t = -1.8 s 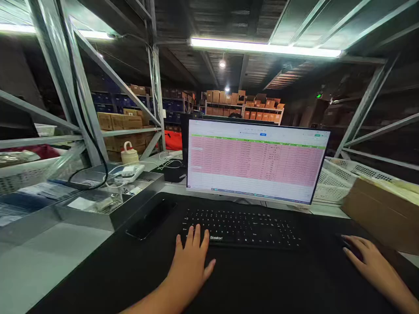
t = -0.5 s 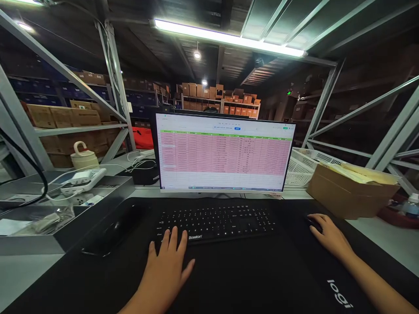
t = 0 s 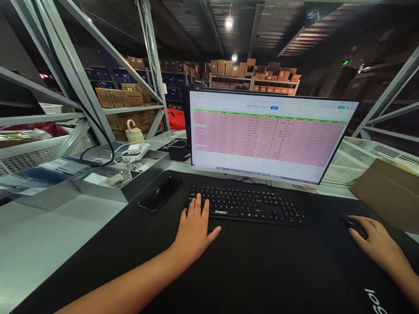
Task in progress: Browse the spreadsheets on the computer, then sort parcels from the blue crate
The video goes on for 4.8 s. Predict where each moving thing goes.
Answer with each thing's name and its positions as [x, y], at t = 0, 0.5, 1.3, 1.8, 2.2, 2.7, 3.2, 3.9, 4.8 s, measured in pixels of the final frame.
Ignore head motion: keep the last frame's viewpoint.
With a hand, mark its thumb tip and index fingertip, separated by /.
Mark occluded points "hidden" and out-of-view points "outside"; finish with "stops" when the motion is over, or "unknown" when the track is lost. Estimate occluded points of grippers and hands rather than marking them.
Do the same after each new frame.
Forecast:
black computer mouse: [355, 226] [349, 223] [352, 226] [350, 228] [351, 229] [347, 222] [350, 225] stops
right hand: [352, 227]/[350, 218] [350, 227]/[347, 216] [346, 227]/[345, 216] [345, 230]/[341, 217] [346, 232]/[343, 219] [341, 225]/[339, 213] [350, 231]/[344, 216] [351, 231]/[345, 219] [345, 229]/[340, 217]

